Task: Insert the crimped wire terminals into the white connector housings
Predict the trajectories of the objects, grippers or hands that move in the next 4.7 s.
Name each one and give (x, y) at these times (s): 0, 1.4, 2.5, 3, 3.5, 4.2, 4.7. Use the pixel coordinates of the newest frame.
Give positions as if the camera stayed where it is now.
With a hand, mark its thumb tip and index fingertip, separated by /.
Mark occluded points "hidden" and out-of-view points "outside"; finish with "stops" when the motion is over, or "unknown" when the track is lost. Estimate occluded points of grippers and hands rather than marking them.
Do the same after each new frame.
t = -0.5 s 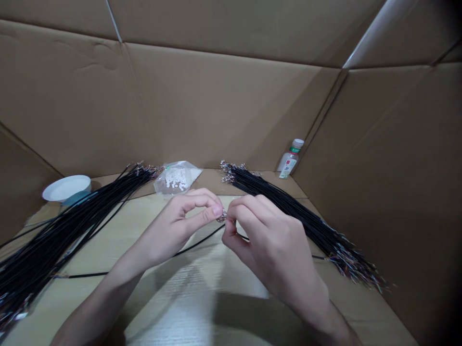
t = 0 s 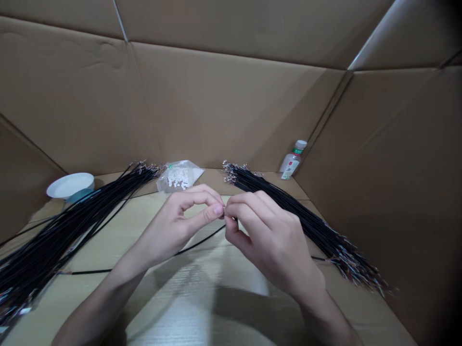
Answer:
black cable with crimped wires: (316, 258) (263, 285) (296, 270) (254, 259) (255, 263) (253, 258) (251, 259)
left hand: (226, 206)/(226, 226) (212, 202)/(229, 203) (216, 190)/(210, 184) (222, 198)/(222, 191) (222, 204)/(228, 193) (216, 196)/(216, 196) (221, 194)/(221, 195)
right hand: (230, 214)/(227, 219) (227, 197)/(227, 201) (218, 198)/(214, 204) (221, 197)/(223, 205) (223, 203)/(229, 214) (224, 199)/(222, 203) (229, 199)/(229, 206)

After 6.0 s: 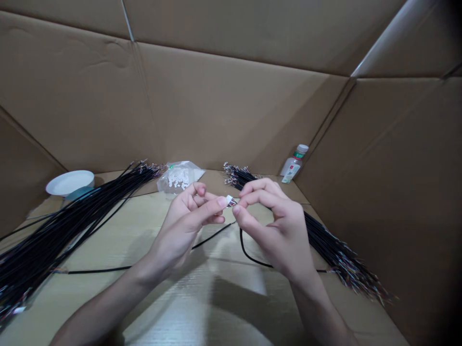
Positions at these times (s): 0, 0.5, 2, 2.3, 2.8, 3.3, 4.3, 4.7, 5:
white connector housing: (229, 200) (231, 202) (231, 204) (228, 199) (227, 192) (224, 199) (226, 210) stops
black cable with crimped wires: (258, 261) (259, 263) (242, 242) (247, 251) (259, 271) (261, 288) (259, 286) (259, 279) (259, 281)
left hand: (231, 198)/(206, 193) (232, 199)/(209, 195) (231, 204)/(204, 203) (229, 199)/(204, 196) (226, 192)/(210, 179) (228, 203)/(235, 192) (218, 207)/(231, 206) (219, 206)/(227, 207) (221, 206)/(226, 208)
right hand: (237, 206)/(238, 216) (240, 205)/(242, 215) (244, 203)/(236, 211) (240, 200)/(236, 208) (230, 201)/(233, 197) (230, 205)/(232, 200) (229, 211)/(228, 209) (232, 203)/(228, 204) (231, 206)/(230, 204)

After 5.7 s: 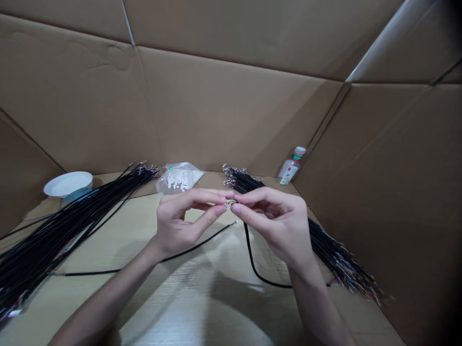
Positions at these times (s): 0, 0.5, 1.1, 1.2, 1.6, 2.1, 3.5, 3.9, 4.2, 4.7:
black cable with crimped wires: (259, 277) (261, 280) (264, 291) (265, 292) (260, 289) (260, 286) (257, 288) (257, 286) (260, 291) (256, 288)
left hand: (223, 210)/(227, 204) (225, 209)/(230, 201) (226, 210)/(227, 204) (227, 212)/(227, 207) (220, 211)/(236, 216) (215, 211)/(229, 217) (228, 217)/(236, 214) (226, 214)/(235, 217) (228, 216)/(232, 218) (222, 210)/(230, 217)
right hand: (231, 207)/(234, 203) (230, 210)/(232, 206) (226, 220)/(235, 208) (226, 223)/(235, 209) (236, 212)/(232, 219) (237, 213)/(230, 217) (236, 218)/(241, 221) (233, 211)/(238, 218) (232, 216)/(243, 224) (228, 217)/(235, 221)

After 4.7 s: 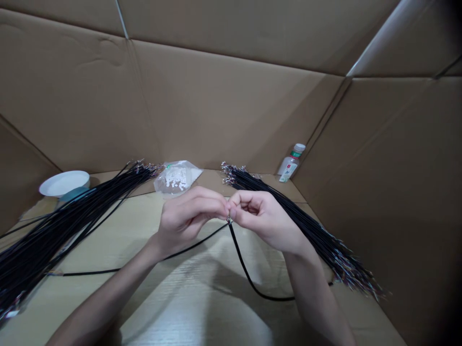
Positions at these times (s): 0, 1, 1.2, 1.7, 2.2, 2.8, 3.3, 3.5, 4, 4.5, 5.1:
white connector housing: hidden (223, 210) (223, 210) (223, 206) hidden hidden (213, 204) (213, 206) (220, 220) (225, 220) (220, 209)
black cable with crimped wires: (254, 287) (259, 281) (260, 279) (261, 276) (258, 275) (257, 271) (253, 276) (253, 277) (252, 281) (251, 282) (255, 274)
left hand: (220, 208)/(227, 216) (216, 204)/(224, 212) (215, 206)/(224, 213) (221, 211)/(225, 207) (217, 206)/(219, 206) (214, 201)/(217, 201) (216, 193)/(210, 209) (219, 197)/(213, 216) (231, 212)/(221, 229) (232, 211)/(220, 228) (228, 201)/(218, 217)
right hand: (226, 215)/(233, 220) (232, 211)/(239, 214) (230, 208)/(239, 212) (232, 208)/(239, 214) (227, 208)/(231, 215) (222, 204)/(219, 211) (226, 206)/(229, 213) (227, 210)/(229, 217) (233, 227)/(237, 236) (236, 226)/(242, 234) (227, 211)/(226, 220)

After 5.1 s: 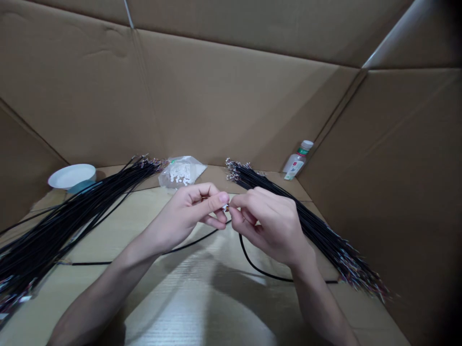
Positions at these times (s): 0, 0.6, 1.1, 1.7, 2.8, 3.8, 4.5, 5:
white connector housing: (226, 205) (225, 206) (226, 208) (225, 199) (227, 201) (220, 197) (222, 214) (226, 201)
black cable with crimped wires: (261, 271) (258, 267) (259, 275) (263, 266) (267, 273) (269, 266) (276, 263) (272, 263)
left hand: (235, 197)/(224, 213) (235, 191)/(224, 212) (237, 197)/(223, 217) (234, 188)/(226, 206) (214, 197)/(230, 201) (212, 199)/(226, 207) (221, 215)/(229, 212) (218, 205)/(224, 207)
right hand: (233, 207)/(231, 216) (241, 203)/(241, 194) (228, 207)/(233, 212) (231, 202)/(235, 205) (234, 209)/(233, 199) (232, 207)/(229, 205) (238, 212)/(240, 223) (240, 200)/(243, 214)

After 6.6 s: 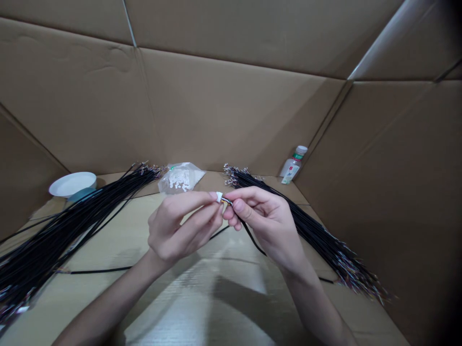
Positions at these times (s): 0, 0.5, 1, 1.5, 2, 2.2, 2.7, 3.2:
white connector housing: (219, 197) (219, 194) (224, 200) (228, 213) (222, 211) (222, 210) (221, 206) (220, 196)
black cable with crimped wires: (263, 253) (248, 221) (270, 255) (266, 261) (265, 257) (266, 259) (266, 262) (263, 264)
left hand: (215, 203)/(219, 205) (221, 202)/(222, 203) (222, 204)/(223, 206) (235, 219)/(245, 204) (230, 210)/(237, 207) (227, 209)/(239, 203) (228, 209)/(234, 202) (227, 203)/(222, 180)
right hand: (231, 202)/(226, 198) (230, 204)/(228, 198) (234, 205)/(233, 211) (234, 208)/(239, 221) (234, 200)/(236, 211) (235, 208)/(233, 212) (236, 197)/(241, 206) (236, 189)/(237, 198)

